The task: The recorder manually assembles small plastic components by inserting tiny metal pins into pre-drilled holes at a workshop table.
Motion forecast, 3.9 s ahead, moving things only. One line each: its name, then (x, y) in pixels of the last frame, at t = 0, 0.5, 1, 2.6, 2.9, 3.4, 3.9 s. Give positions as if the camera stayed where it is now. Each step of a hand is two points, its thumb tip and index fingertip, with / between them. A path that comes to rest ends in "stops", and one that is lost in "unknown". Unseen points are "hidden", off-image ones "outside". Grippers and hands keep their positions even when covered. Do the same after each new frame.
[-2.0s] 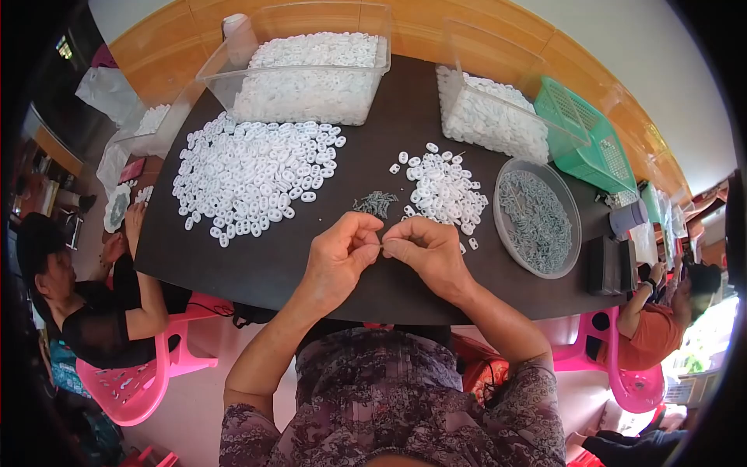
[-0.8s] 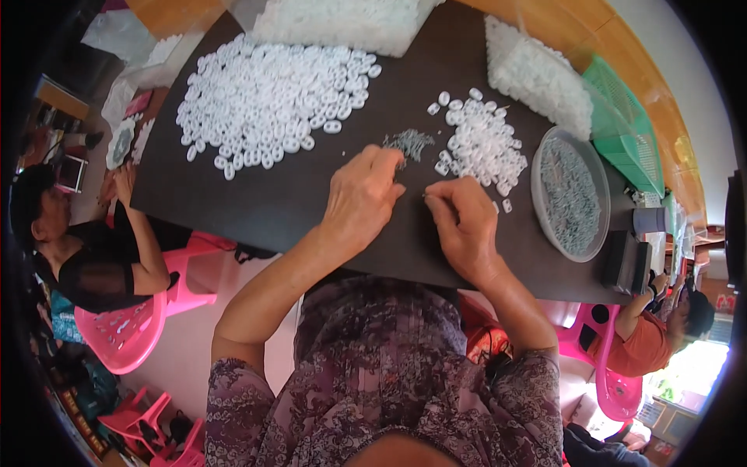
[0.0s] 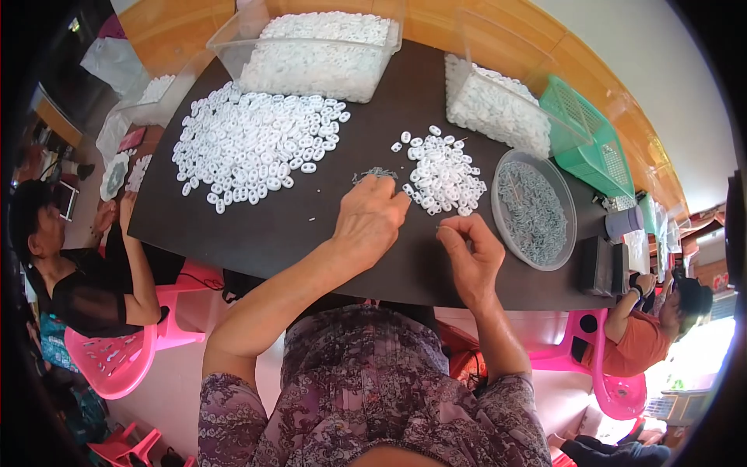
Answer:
small gray metal pin: (438, 226) (438, 234) (432, 236) (391, 239) (389, 240) (384, 240) (382, 231)
left hand: (390, 209)/(400, 205) (402, 228)/(400, 228) (406, 237)/(406, 231) (383, 239)/(389, 232) (383, 242)/(386, 233) (383, 245)/(385, 236) (371, 232)/(376, 223)
right hand: (445, 230)/(447, 228) (447, 236)/(448, 233) (441, 240)/(442, 237) (400, 244)/(398, 239) (398, 245)/(394, 241) (392, 244)/(390, 246) (409, 230)/(407, 225)

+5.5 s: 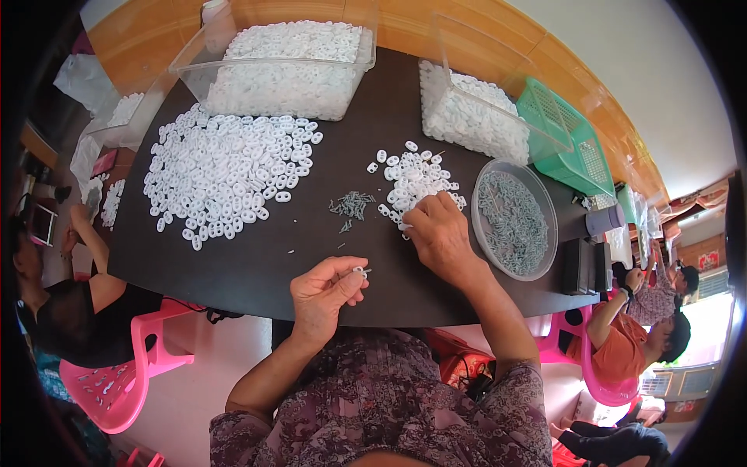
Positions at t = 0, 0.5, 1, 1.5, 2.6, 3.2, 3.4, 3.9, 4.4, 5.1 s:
white oval two-hole plastic shell: hidden (382, 259) (370, 263) (378, 257) (370, 259) (367, 265) stops
right hand: (415, 229)/(410, 221) (385, 264)/(390, 255) (379, 271)/(379, 261) (387, 259)/(381, 246) (380, 264)/(377, 252) (378, 267)/(373, 260) (378, 267)/(373, 260) (380, 268)/(375, 261) (378, 269)/(374, 262) (367, 284)/(372, 258)

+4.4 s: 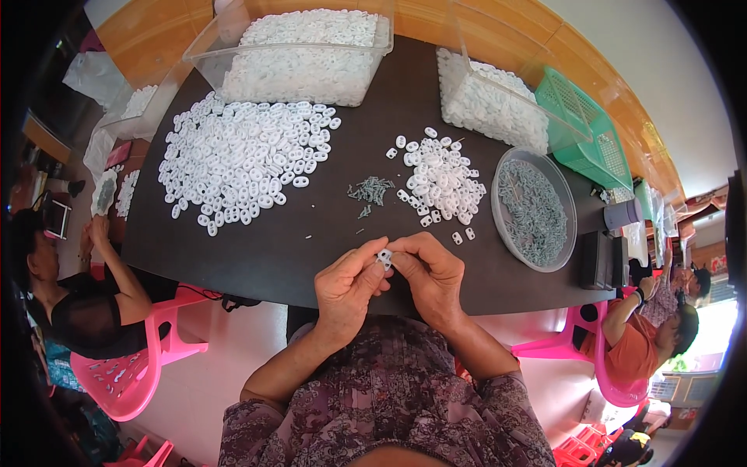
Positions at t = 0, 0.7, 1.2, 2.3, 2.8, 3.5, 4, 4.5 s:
small white plastic insert: (385, 263) (383, 261) (388, 265) (384, 277) (382, 278) hidden hidden hidden
white oval two-hole plastic shell: (384, 256) (384, 254) (389, 259) (384, 273) (382, 276) hidden hidden hidden
small white plastic insert: (403, 195) (403, 195) (403, 195) (403, 195) (403, 195) (403, 195) (403, 195) (383, 219)
left hand: (381, 265)/(384, 239) (375, 262)/(379, 237) (381, 266)/(385, 242) (375, 280)/(379, 257) (374, 281)/(378, 264) (365, 260)/(365, 241) (349, 244)/(348, 228) (349, 245)/(350, 229)
right hand: (397, 256)/(392, 249) (385, 271)/(391, 243) (384, 272)/(396, 247) (372, 286)/(389, 257) (374, 281)/(387, 263) (518, 131)/(526, 127) (438, 184)/(430, 176) (405, 204)/(410, 207)

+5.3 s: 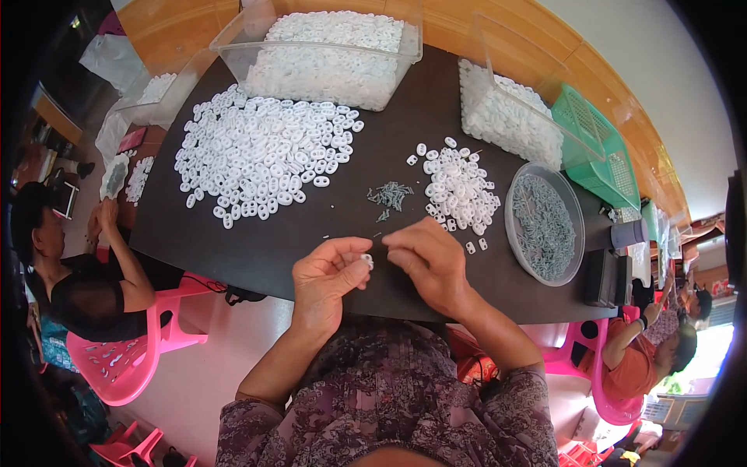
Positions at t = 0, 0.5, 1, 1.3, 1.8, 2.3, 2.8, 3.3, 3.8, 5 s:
small white plastic insert: (366, 260) (349, 251) (376, 255) (380, 258) (380, 259) (383, 254) (388, 258) (394, 259) (392, 254) (387, 256)
white oval two-hole plastic shell: hidden hidden hidden hidden hidden hidden hidden hidden (426, 216) (398, 248)
left hand: (366, 259)/(366, 249) (347, 251)/(347, 247) (375, 255)/(378, 251) (380, 259)/(381, 255) (383, 265)/(381, 259) (382, 259)/(384, 252) (389, 259)/(389, 254) (393, 260)/(394, 254) (390, 256)/(393, 247) (390, 259)/(390, 246)
right hand: (393, 256)/(391, 245) (384, 235)/(384, 233) (395, 260)/(397, 250) (394, 263)/(396, 253) (391, 263)/(393, 254) (395, 258)/(399, 254) (447, 234)/(449, 224) (445, 194)/(440, 185) (433, 215)/(429, 206) (405, 248)/(400, 239)

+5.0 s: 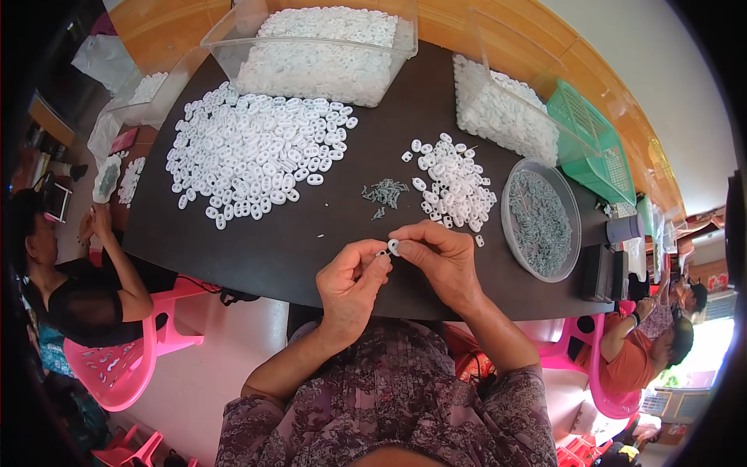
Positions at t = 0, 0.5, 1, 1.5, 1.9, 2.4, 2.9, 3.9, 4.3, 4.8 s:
small white plastic insert: (383, 255) (383, 256) (382, 253) (386, 259) (391, 259) (397, 259) (420, 263) (414, 267) (416, 267) (409, 262)
white oval two-hole plastic shell: (393, 246) (389, 250) (386, 249) (389, 255) (395, 255) (401, 255) (421, 255) (416, 262) (417, 261) (412, 257)
left hand: (386, 258)/(385, 244) (385, 259)/(383, 235) (380, 253)/(380, 232) (378, 254)/(380, 239) (383, 253)/(386, 239) (388, 255)/(392, 236) (408, 258)/(413, 236) (402, 260)/(408, 245) (401, 262)/(413, 245) (402, 260)/(406, 245)
right hand: (401, 246)/(396, 237) (399, 250)/(396, 242) (391, 265)/(391, 244) (392, 268)/(400, 244) (397, 268)/(408, 244) (402, 271)/(416, 246) (415, 271)/(429, 247) (411, 275)/(431, 248) (413, 273)/(430, 251) (407, 268)/(427, 247)

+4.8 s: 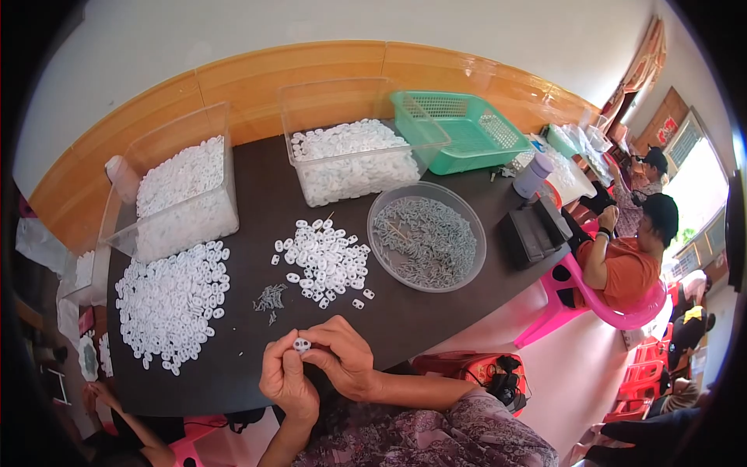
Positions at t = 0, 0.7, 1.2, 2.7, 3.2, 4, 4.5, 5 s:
left hand: (293, 349)/(294, 335) (302, 349)/(300, 334) (301, 357)/(299, 342) (271, 339)/(269, 331) (283, 342)/(281, 330) (286, 350)/(289, 344) stops
right hand: (304, 353)/(306, 332) (308, 349)/(311, 330) (305, 357)/(308, 341) (340, 280)/(328, 281) (339, 310)/(338, 306) (299, 350)/(294, 345) (301, 287)/(291, 284) (304, 287)/(299, 285)

